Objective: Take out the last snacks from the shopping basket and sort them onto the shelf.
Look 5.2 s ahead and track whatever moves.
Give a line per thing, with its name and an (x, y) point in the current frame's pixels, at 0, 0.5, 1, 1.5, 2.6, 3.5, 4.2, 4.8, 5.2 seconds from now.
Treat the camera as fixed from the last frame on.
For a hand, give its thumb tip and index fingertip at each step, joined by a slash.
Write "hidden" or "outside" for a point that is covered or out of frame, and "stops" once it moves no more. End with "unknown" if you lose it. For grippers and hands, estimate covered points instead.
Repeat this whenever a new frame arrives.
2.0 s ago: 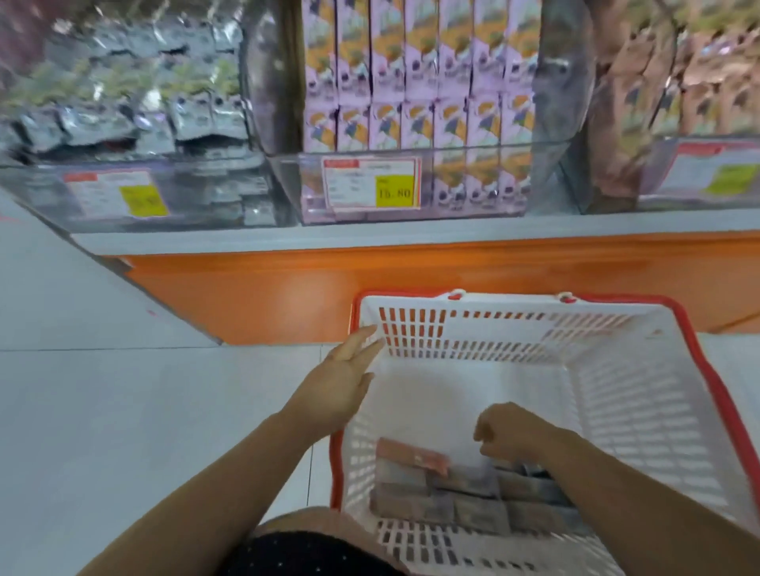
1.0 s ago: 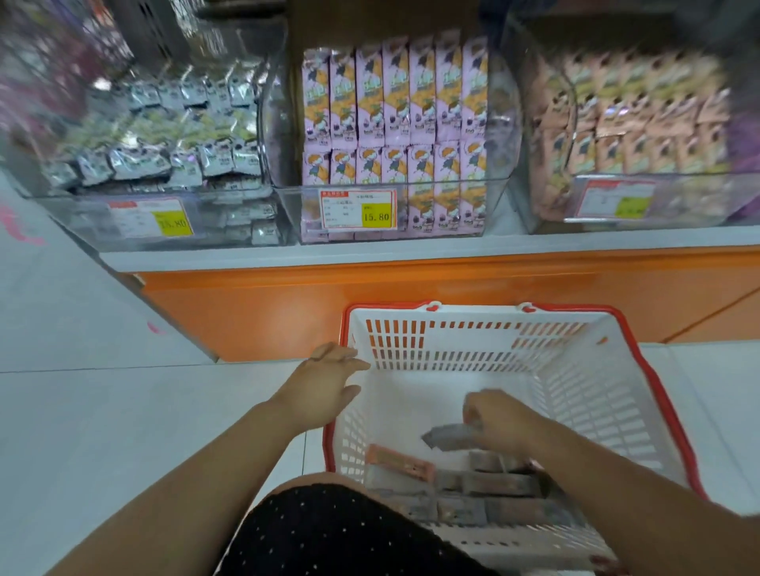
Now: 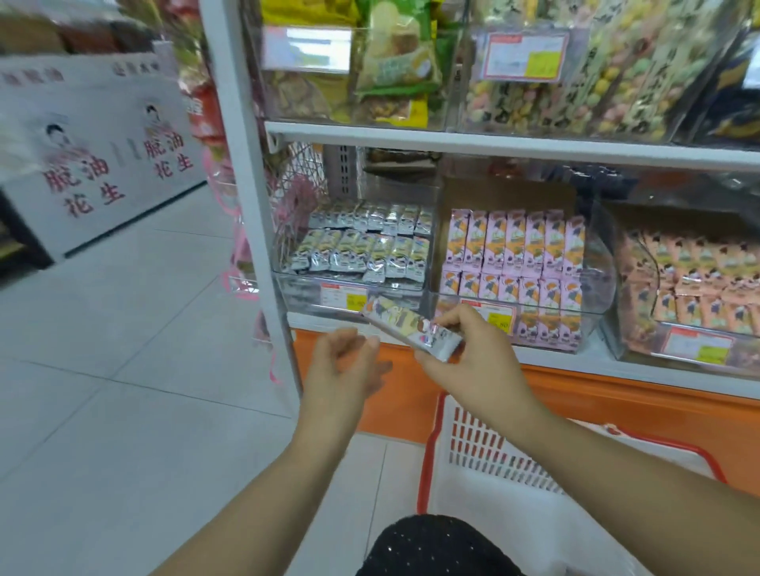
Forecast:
silver snack packet: (412, 328) (285, 244) hidden hidden (290, 249) stops
silver snack packet: hidden hidden hidden hidden hidden (603, 572) (589, 575) (541, 460) (522, 375)
left hand: (373, 336)/(363, 328) (293, 260)/(275, 250) (275, 246)/(286, 223) (284, 252)/(290, 238) (360, 261)/(366, 241) (449, 422)/(463, 414) (461, 478)/(464, 463) (477, 457)/(487, 445) (490, 387)/(502, 375)
right hand: (413, 349)/(431, 333) (403, 296)/(404, 241) (402, 296)/(408, 247) (405, 297)/(409, 248) (369, 269)/(374, 241) (570, 456)/(558, 451) outside/(579, 572) (551, 466)/(536, 441) (528, 378)/(521, 353)

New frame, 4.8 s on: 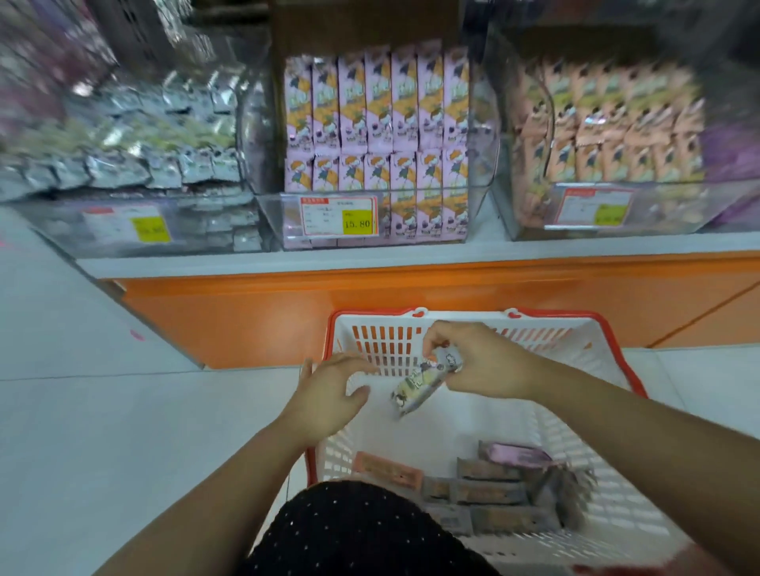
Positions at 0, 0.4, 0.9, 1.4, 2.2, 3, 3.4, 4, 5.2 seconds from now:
silver snack packet: (424, 381) (357, 301) (143, 120) (211, 39) (244, 56) stops
silver snack packet: hidden hidden hidden hidden hidden (570, 488) (571, 491) (491, 358) (245, 222)
left hand: (369, 381)/(381, 364) (334, 319)/(345, 301) (155, 147)/(141, 142) (210, 50)/(201, 55) (232, 127)/(256, 107) (404, 343)/(410, 297) (408, 345)/(412, 298) (473, 327)/(479, 322) (238, 224)/(208, 215)
right hand: (443, 377)/(425, 355) (389, 293)/(370, 263) (302, 247)/(298, 189) (332, 203)/(306, 191) (364, 198)/(344, 192) (561, 450)/(552, 435) (567, 481)/(560, 467) (498, 321)/(491, 322) (316, 274)/(263, 249)

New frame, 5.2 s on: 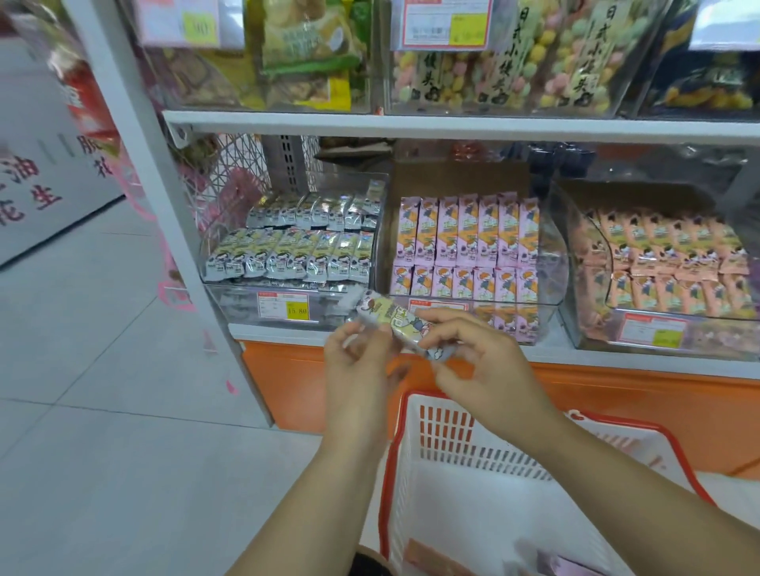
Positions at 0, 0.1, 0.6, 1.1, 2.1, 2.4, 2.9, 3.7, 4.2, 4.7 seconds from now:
silver snack packet: (398, 323) (392, 309) (314, 238) (342, 196) (354, 197) stops
silver snack packet: outside outside outside outside outside outside outside (477, 394) (353, 289) (309, 202)
left hand: (386, 322)/(366, 313) (365, 302)/(332, 277) (309, 239)/(294, 225) (347, 199)/(327, 195) (404, 440)/(410, 407) (409, 463)/(423, 428) (409, 471)/(428, 438) (475, 451)/(483, 424) (353, 319)/(352, 306) (311, 203)/(289, 206)
right hand: (435, 363)/(416, 344) (442, 342)/(423, 324) (388, 280)/(380, 253) (385, 289)/(371, 270) (480, 459)/(468, 453) (520, 550)/(506, 544) outside (499, 375)/(483, 350) (411, 295)/(405, 265) (386, 253)/(366, 223)

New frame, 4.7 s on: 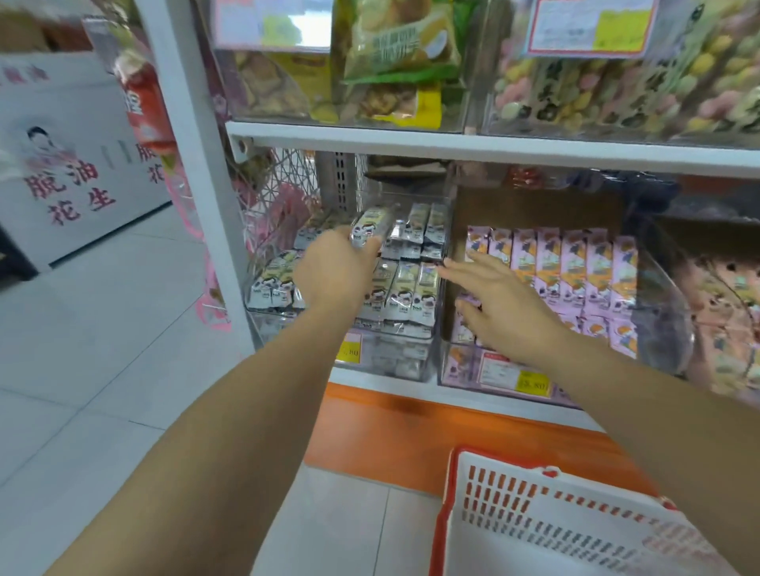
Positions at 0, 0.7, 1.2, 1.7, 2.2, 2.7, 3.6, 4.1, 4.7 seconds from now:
silver snack packet: (370, 228) (398, 220) stops
silver snack packet: outside outside outside outside outside (550, 545) (362, 295) (356, 222) (374, 222)
left hand: (375, 229)/(348, 231) (389, 233)/(385, 214) (453, 509)/(466, 475) (452, 508)/(466, 488) (452, 510)/(465, 490) (480, 517)/(498, 494) (350, 317)/(343, 296) (354, 217)/(350, 209) (374, 263)/(391, 244)
right hand: (458, 293)/(436, 256) (456, 297)/(438, 256) (521, 515)/(508, 511) outside outside (579, 535)/(544, 517) (453, 307)/(437, 269) (442, 282)/(427, 263) (449, 295)/(436, 257)

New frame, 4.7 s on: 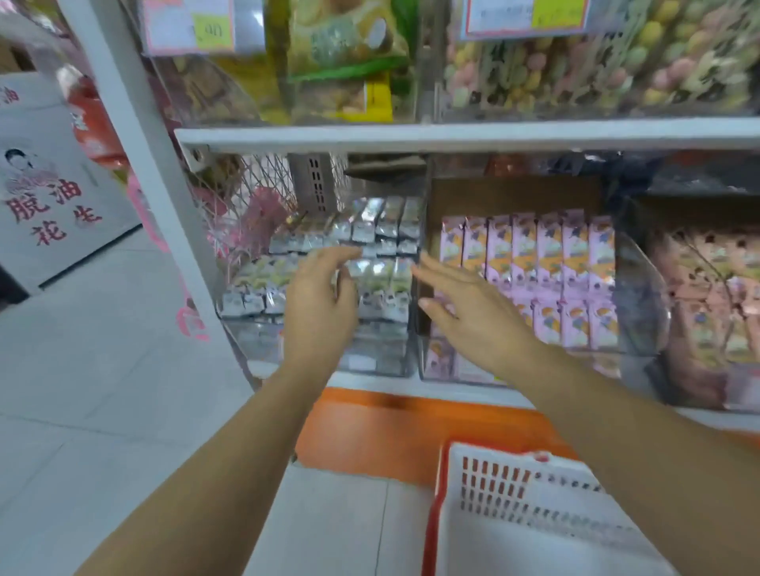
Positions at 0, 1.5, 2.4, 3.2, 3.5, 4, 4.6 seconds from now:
silver snack packet: hidden outside (420, 459) (297, 237) (325, 221) (329, 218) (326, 224)
left hand: (341, 267)/(358, 245) (456, 538)/(464, 501) (356, 445)/(341, 432) (288, 230)/(288, 228) (315, 211)/(316, 214) (320, 217)/(317, 228) (440, 496)/(450, 462)
right hand: (420, 293)/(406, 255) outside (425, 488)/(431, 473) (395, 317)/(383, 273) (397, 315)/(379, 273) (401, 315)/(383, 277) (537, 522)/(519, 517)

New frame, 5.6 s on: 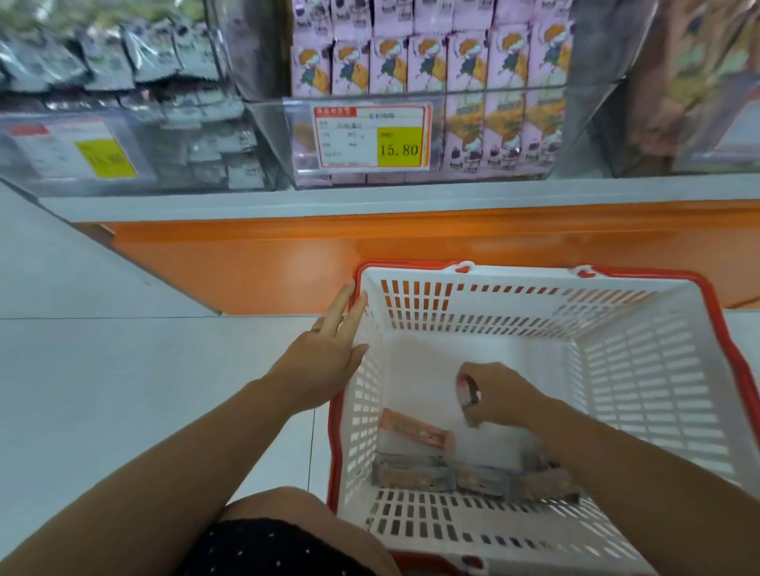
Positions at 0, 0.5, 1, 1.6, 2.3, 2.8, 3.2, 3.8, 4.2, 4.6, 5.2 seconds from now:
silver snack packet: (469, 398) (400, 355) outside outside outside outside stops
silver snack packet: hidden hidden hidden hidden hidden (537, 479) (516, 461) (460, 403) (296, 467) hidden hidden
left hand: (370, 340)/(363, 287) (334, 322)/(358, 308) outside outside outside (344, 324)/(357, 295) (359, 330)/(376, 309) (362, 341)/(375, 316) (341, 334)/(363, 322) (82, 322)/(72, 270) outside
right hand: (465, 412)/(459, 390) (442, 356)/(420, 313) (61, 110)/(27, 7) outside outside (435, 320)/(422, 316) (480, 452)/(478, 434) (481, 385)/(462, 373) (430, 320)/(382, 313) (188, 377)/(106, 355) outside

